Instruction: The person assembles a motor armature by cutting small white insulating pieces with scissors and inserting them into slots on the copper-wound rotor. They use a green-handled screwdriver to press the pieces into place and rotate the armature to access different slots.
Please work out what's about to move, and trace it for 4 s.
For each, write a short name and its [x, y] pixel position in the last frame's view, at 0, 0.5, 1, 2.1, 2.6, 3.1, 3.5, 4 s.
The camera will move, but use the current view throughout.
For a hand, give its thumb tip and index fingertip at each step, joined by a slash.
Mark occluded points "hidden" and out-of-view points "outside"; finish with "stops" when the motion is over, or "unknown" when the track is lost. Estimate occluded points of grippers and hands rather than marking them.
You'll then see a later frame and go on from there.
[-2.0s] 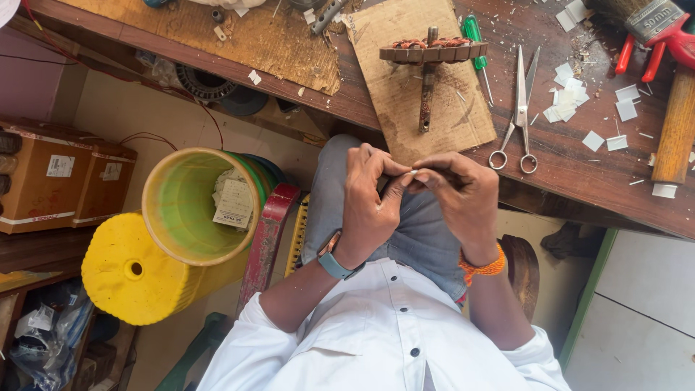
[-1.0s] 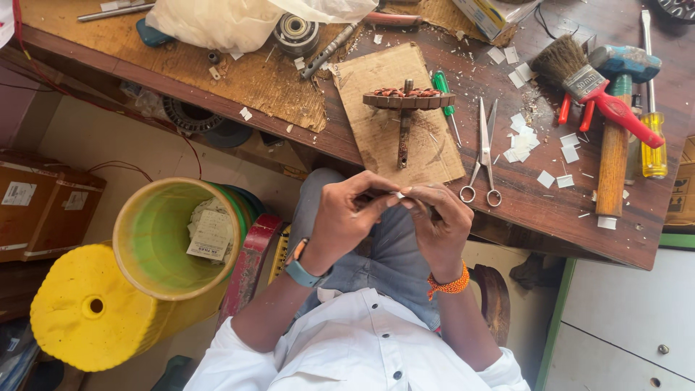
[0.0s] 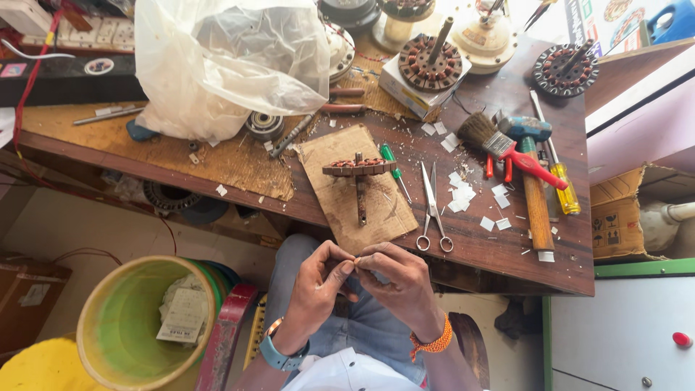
green-handled screwdriver: [393, 167] [393, 167] [393, 167] [393, 167] [450, 172] [453, 187] [455, 200] [433, 177]
small folded white insulating piece: [355, 262] [348, 258] [345, 250] [292, 279] hidden hidden hidden hidden
left hand: [352, 262]/[352, 264] [344, 255]/[342, 258] [343, 249]/[337, 247] [292, 265]/[285, 272] [284, 240]/[289, 258] [253, 280]/[254, 299] [359, 226]/[356, 202] [366, 188]/[372, 153]
right hand: [359, 270]/[360, 262] [353, 261]/[353, 253] [350, 248]/[351, 244] [402, 154]/[402, 145] [457, 182]/[469, 158] unknown

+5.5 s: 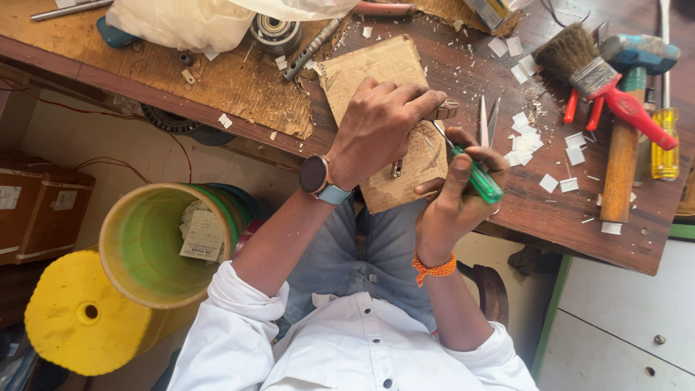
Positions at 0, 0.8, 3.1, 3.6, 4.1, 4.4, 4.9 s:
copper-wound motor armature with shaft: [418, 113] [414, 109] [395, 144] [399, 108] [399, 108] [403, 102] [413, 103]
green-handled screwdriver: [471, 169] [493, 135] hidden hidden [430, 49] stops
small folded white insulating piece: hidden hidden [441, 239] [416, 246] [420, 222] [450, 195] [432, 136]
left hand: [412, 115]/[439, 96] [412, 107]/[441, 86] [391, 144]/[381, 113] [413, 258]/[414, 239] [411, 235]/[411, 210] [400, 135]/[411, 88] [406, 110]/[404, 83]
right hand: [463, 157]/[473, 148] [470, 120]/[480, 113] [445, 242]/[445, 234] [426, 244]/[426, 247] [428, 221]/[425, 220] [456, 201]/[456, 191] [441, 134]/[446, 136]

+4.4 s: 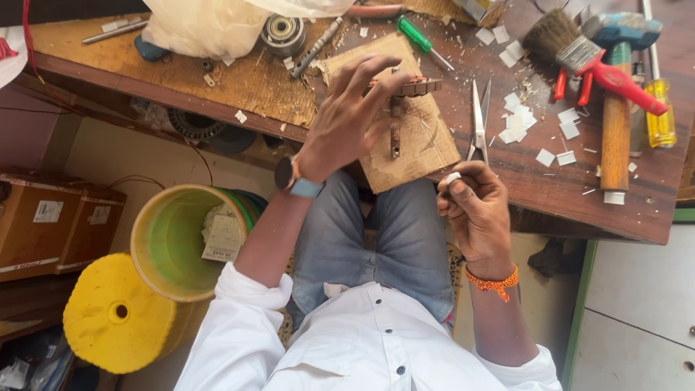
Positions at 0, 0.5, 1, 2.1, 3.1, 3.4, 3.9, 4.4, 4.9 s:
copper-wound motor armature with shaft: [400, 90] [410, 92] [406, 107] [420, 105] [421, 111] [414, 113] [423, 115] [421, 118] [434, 114]
small folded white insulating piece: [452, 178] [429, 121] [417, 119] [439, 99] [438, 108] [433, 112] [444, 123] [433, 121] hidden
left hand: [400, 124]/[406, 77] [404, 100]/[400, 74] [405, 119]/[415, 86] [418, 106]/[423, 77] [429, 112]/[430, 90] [426, 118]/[442, 87] [426, 123]/[435, 99] [422, 127]/[435, 103] [432, 122]/[457, 92]
right hand: [457, 182]/[458, 174] [438, 119]/[442, 119] [420, 119]/[428, 118] [449, 102]/[451, 96] [443, 110]/[449, 103] [441, 115]/[444, 109] [455, 121]/[457, 120] [447, 123]/[443, 117] [453, 129]/[447, 115]

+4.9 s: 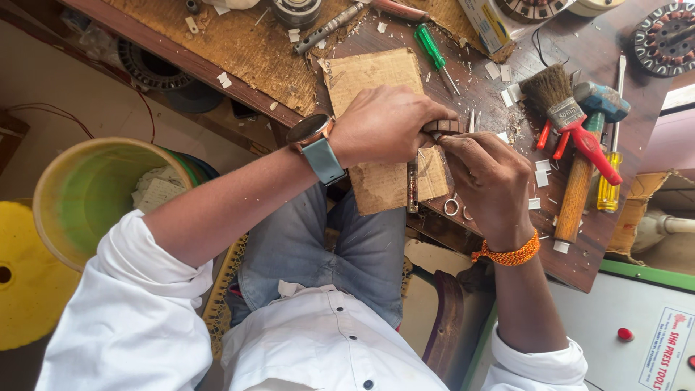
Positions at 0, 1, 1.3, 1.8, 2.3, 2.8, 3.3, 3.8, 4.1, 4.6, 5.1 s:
copper-wound motor armature with shaft: [430, 133] [416, 117] [394, 135] [394, 142] [401, 148] [407, 153] [413, 161] [419, 168] [419, 167] [399, 177] [414, 142]
small folded white insulating piece: hidden hidden [396, 142] [399, 152] [403, 157] [410, 161] hidden hidden hidden hidden hidden
left hand: [425, 140]/[454, 117] [413, 125]/[445, 104] [389, 151]/[428, 119] [399, 160]/[395, 108] [404, 159]/[394, 128] [411, 162]/[402, 133] [412, 171]/[407, 142] [413, 182]/[413, 152] [413, 180]/[413, 150] [383, 184]/[403, 155] [403, 147]/[410, 128]
right hand: [446, 153]/[446, 138] [432, 139]/[430, 125] [400, 145]/[429, 127] [400, 157]/[411, 122] [401, 160]/[418, 126] [410, 157]/[421, 137] [411, 163]/[423, 146] [421, 174]/[438, 150] [421, 173]/[439, 151] [415, 189]/[415, 146] [424, 151]/[428, 122]

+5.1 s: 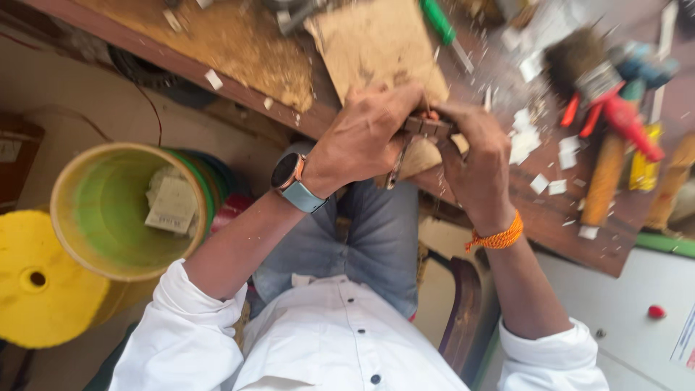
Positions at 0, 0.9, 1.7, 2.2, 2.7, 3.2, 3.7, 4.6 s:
copper-wound motor armature with shaft: [424, 127] [418, 131] [419, 139] [419, 141] [409, 130] [399, 130] [415, 113] [417, 94]
green-handled screwdriver: [443, 28] [443, 28] [443, 28] [443, 28] [443, 28] [443, 28] [432, 11] [496, 121]
left hand: [412, 133]/[418, 113] [414, 148]/[407, 116] [414, 164]/[415, 134] [407, 169]/[413, 137] [403, 153]/[405, 114] [395, 147]/[399, 130] [400, 123]/[419, 95] [411, 117]/[430, 74]
right hand: [435, 136]/[438, 104] [414, 146]/[436, 115] [430, 153]/[439, 136] [433, 156]/[439, 141] [422, 141]/[430, 113] [424, 147]/[422, 122] [415, 12]/outside [481, 124]/[512, 112]

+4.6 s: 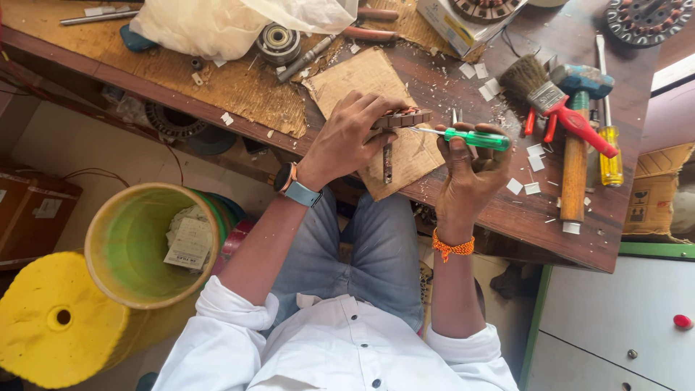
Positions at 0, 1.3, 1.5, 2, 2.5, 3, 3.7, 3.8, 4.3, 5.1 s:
copper-wound motor armature with shaft: [396, 121] [411, 129] [411, 126] [410, 123] [401, 121] [407, 126] stops
green-handled screwdriver: [467, 137] [458, 166] [472, 150] [504, 154] [471, 143] [472, 148] [461, 169] [471, 162] [486, 170] [459, 155]
left hand: [394, 140]/[404, 103] [417, 140]/[423, 116] [417, 141]/[420, 112] [418, 143]/[431, 97] [401, 126]/[423, 75] [396, 126]/[422, 101] [407, 131]/[430, 114] [407, 129]/[432, 115] [406, 128]/[431, 113] [411, 124]/[434, 112]
right hand: [453, 140]/[479, 128] [436, 156]/[448, 148] [452, 140]/[455, 134] [485, 143]/[487, 137] [453, 134]/[460, 125] [452, 135]/[460, 129] [440, 152]/[451, 149] [447, 149]/[456, 147] [462, 153]/[471, 147] [437, 141]/[446, 135]

